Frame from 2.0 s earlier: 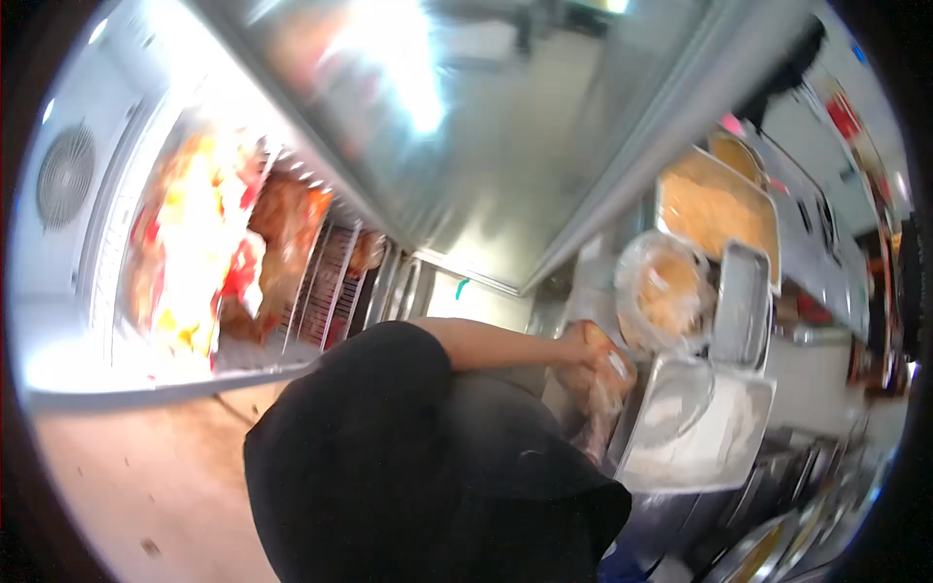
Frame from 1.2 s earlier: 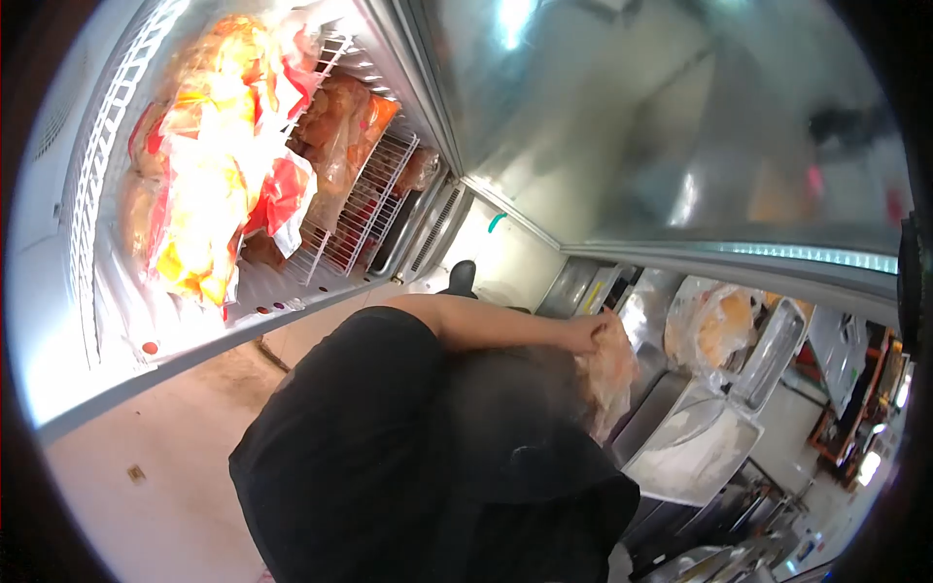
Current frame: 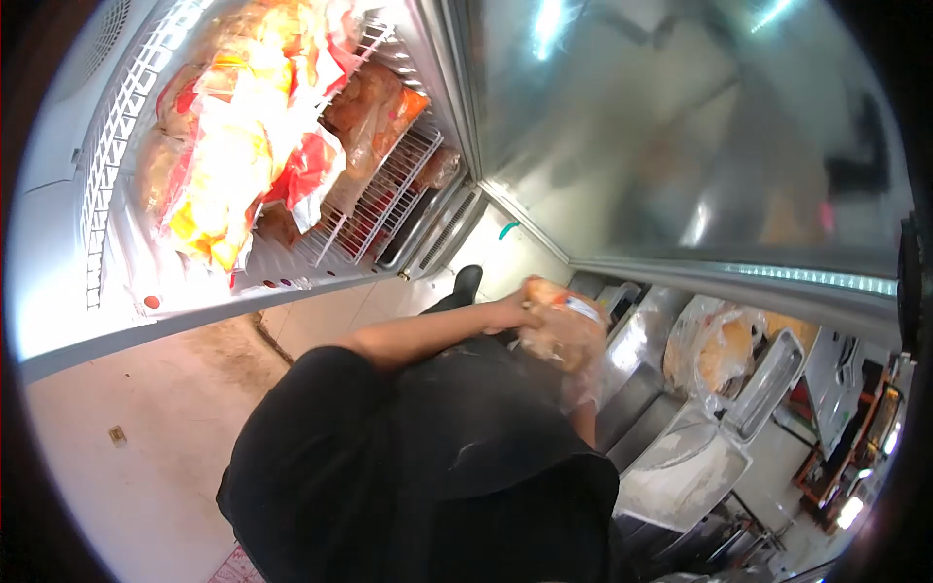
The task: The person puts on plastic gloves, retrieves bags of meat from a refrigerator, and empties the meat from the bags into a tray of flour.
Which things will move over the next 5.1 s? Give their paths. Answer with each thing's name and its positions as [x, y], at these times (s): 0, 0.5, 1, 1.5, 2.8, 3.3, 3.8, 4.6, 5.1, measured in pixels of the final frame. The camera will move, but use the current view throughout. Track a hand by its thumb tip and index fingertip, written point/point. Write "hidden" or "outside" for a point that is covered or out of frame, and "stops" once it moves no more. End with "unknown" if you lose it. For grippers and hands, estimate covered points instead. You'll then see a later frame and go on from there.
clear bag of pale meat: [557, 324] [420, 203] [411, 154] hidden [420, 146] [420, 146] [420, 146] [420, 146] hidden
orange-printed plastic meat bag: hidden hidden hidden hidden [363, 98] [374, 140] [541, 272] [628, 428] [622, 445]
left hand: [540, 326]/[544, 282] [395, 221]/[401, 213] [385, 189]/[390, 187] [403, 164]/[396, 157] [359, 136]/[346, 131] [343, 188]/[347, 179] [547, 211]/[535, 217] [635, 412]/[647, 402] [630, 463]/[622, 454]
right hand: [574, 342]/[581, 321] [433, 179]/[435, 182] [410, 146]/[399, 150] [479, 192]/[465, 200] [583, 305]/[568, 303] [456, 221]/[479, 163] [551, 278]/[568, 237] [623, 443]/[643, 441] [631, 457]/[635, 452]

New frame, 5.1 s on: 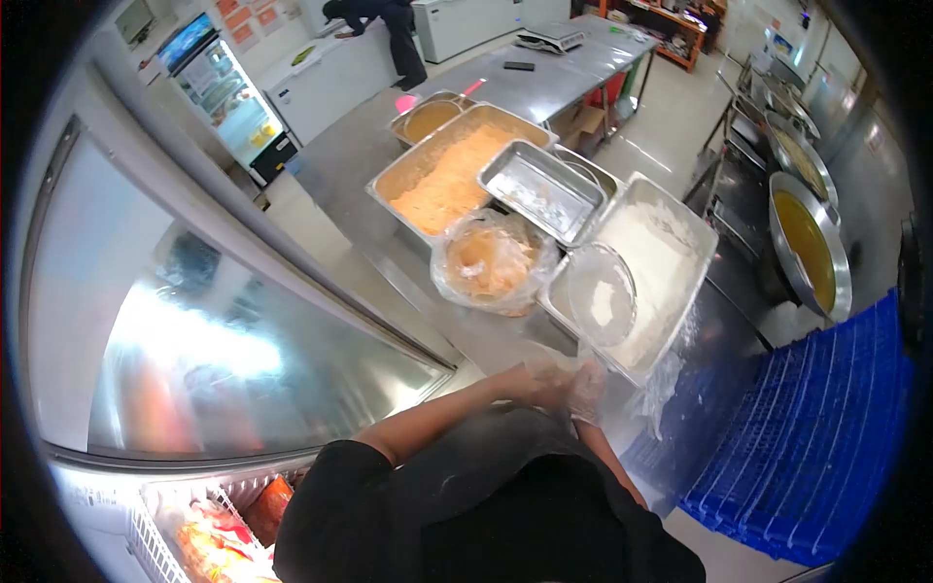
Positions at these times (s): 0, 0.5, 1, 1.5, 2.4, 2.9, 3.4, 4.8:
orange-printed plastic meat bag: [557, 385] [555, 383] [564, 387] [564, 388] [597, 404] [638, 401] [644, 386] [675, 240]
left hand: [565, 386]/[564, 388] [567, 401]/[562, 404] [558, 410]/[563, 398] [547, 416]/[557, 391] [560, 422]/[570, 411] [577, 436]/[574, 424] [614, 392]/[597, 376] [659, 231]/[650, 223]
right hand: [580, 367]/[580, 360] [584, 373]/[594, 358] [584, 376]/[591, 363] [594, 363]/[583, 382] [592, 424]/[591, 416] [683, 438]/[682, 425] [671, 445]/[669, 404] [732, 237]/[734, 229]

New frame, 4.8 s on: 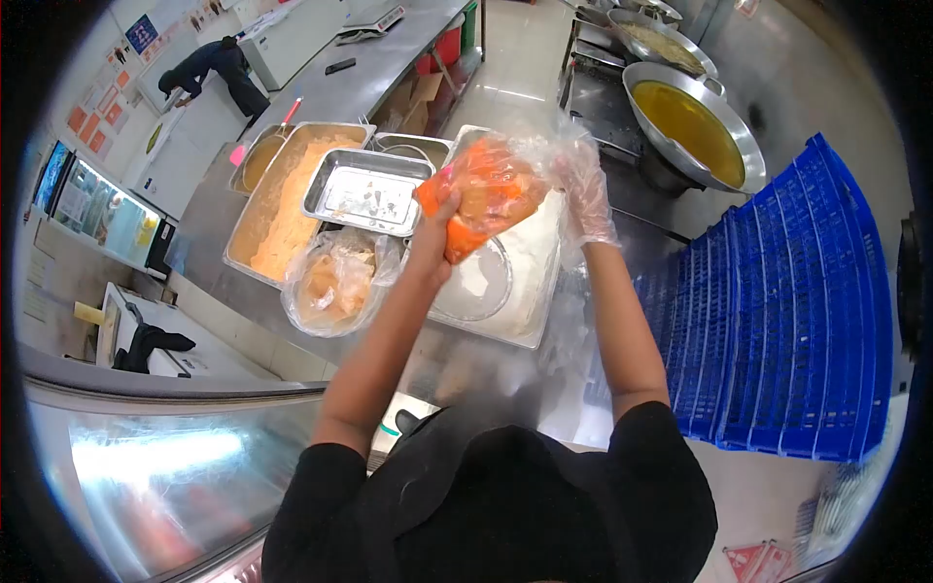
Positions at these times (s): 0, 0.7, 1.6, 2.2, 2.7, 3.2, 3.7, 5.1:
orange-printed plastic meat bag: [485, 192] [532, 173] [518, 165] [528, 153] [540, 145] [537, 151] [529, 155] [533, 135]
bunch of raw meat pieces: hidden [521, 216] [505, 197] [516, 185] [529, 180] [522, 199] [503, 227] [503, 227]
left hand: [458, 193]/[457, 185] [559, 139]/[532, 137] [532, 112]/[527, 126] [546, 102]/[539, 117] [545, 122]/[540, 115] [531, 104]/[536, 109] [536, 97]/[529, 102] [532, 92]/[525, 90]
right hand: [552, 161]/[562, 147] [515, 175]/[538, 131] [514, 175]/[526, 164] [532, 182]/[541, 172] [546, 148]/[551, 146] [550, 148]/[551, 152] [541, 171]/[541, 169] [524, 129]/[543, 106]

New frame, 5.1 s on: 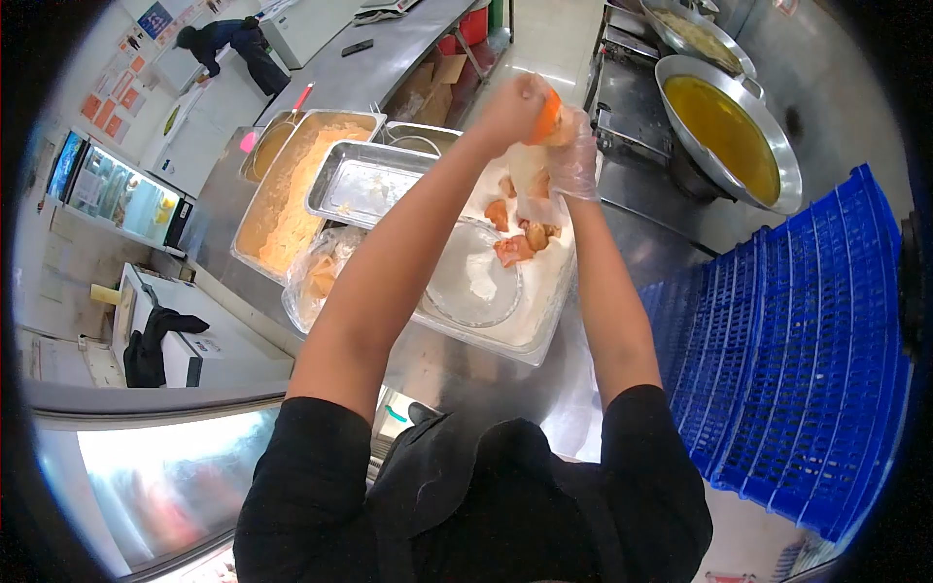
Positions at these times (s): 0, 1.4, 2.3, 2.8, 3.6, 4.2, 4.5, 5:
orange-printed plastic meat bag: [548, 138] [559, 128] [339, 299] [316, 334] [334, 283] [328, 298] [333, 293] [333, 293]
left hand: [547, 90]/[540, 87] [356, 202]/[350, 191] [324, 313]/[337, 313] [324, 497]/[317, 492] outside [315, 553]/[304, 575] [333, 561]/[313, 581] [315, 581]/[317, 581]
right hand: [539, 130]/[561, 105] [562, 129]/[564, 141] [332, 305]/[324, 286] [328, 316]/[319, 298] [298, 323]/[281, 310] [267, 364]/[256, 341] [282, 392]/[277, 380] [333, 464]/[329, 451]

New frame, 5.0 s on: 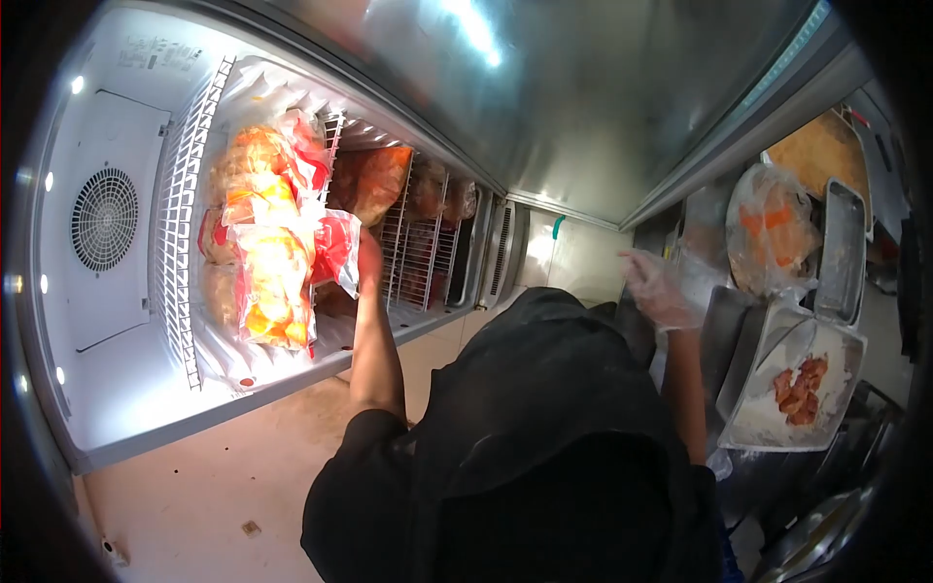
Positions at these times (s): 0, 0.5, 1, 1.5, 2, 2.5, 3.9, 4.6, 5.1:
orange-printed plastic meat bag: [379, 184] [436, 215] [679, 324] [724, 404] [722, 415] [717, 414] [738, 413] [731, 384] [732, 397]
left hand: [362, 227]/[361, 226] [399, 220]/[419, 211] [732, 292]/[725, 288] [698, 418]/[729, 391] [704, 410]/[709, 401] [710, 418]/[710, 407] [713, 395]/[720, 390] [704, 392]/[705, 395] [704, 400]/[709, 405]
right hand: [623, 267]/[627, 251] [490, 246]/[488, 186] [711, 308]/[709, 296] [718, 397]/[737, 391] [725, 411]/[731, 405] [722, 399]/[728, 396] [724, 439]/[718, 444] [687, 373]/[686, 379] [680, 383]/[686, 377]

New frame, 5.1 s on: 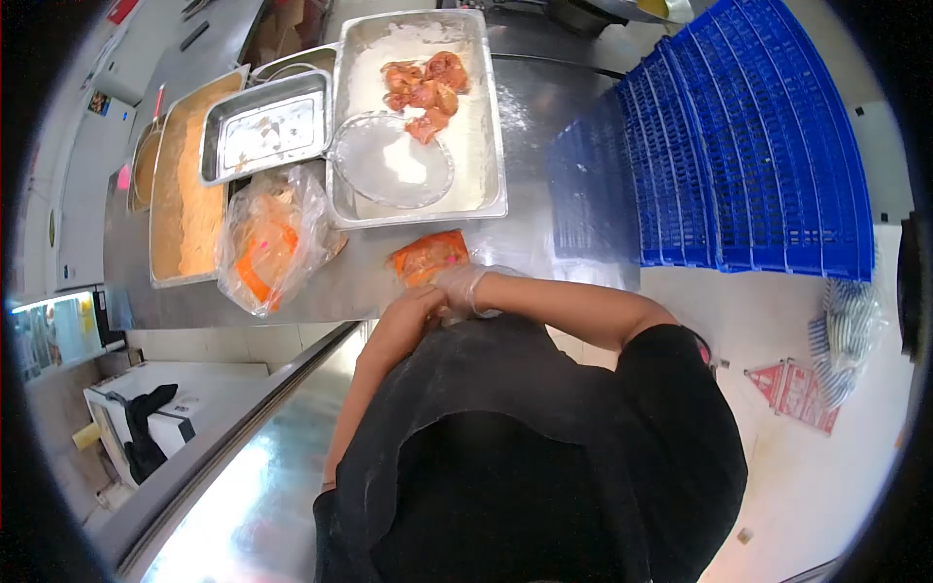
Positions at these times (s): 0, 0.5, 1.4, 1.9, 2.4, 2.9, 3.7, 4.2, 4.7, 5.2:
orange-printed plastic meat bag: [430, 262] [442, 255] [444, 263] [442, 263] [442, 268] [439, 267] [437, 267] [437, 269] [434, 273] [400, 237]
large raw chicken piece: hidden hidden hidden hidden hidden hidden [456, 272] [452, 257] [446, 220] [500, 211]
left hand: [437, 317]/[441, 307] [449, 319]/[457, 302] [456, 312]/[463, 295] [448, 318]/[445, 297] [447, 323]/[450, 298] [445, 321]/[450, 295] [440, 313]/[438, 294] [418, 299]/[413, 291] stops
right hand: [443, 315]/[439, 301] [445, 306]/[445, 291] [468, 306]/[455, 304] [468, 304]/[449, 290] [481, 307]/[460, 303] [455, 308]/[443, 303] [478, 288]/[449, 273] [476, 271]/[449, 253] [470, 228]/[437, 196] [542, 208]/[472, 132]

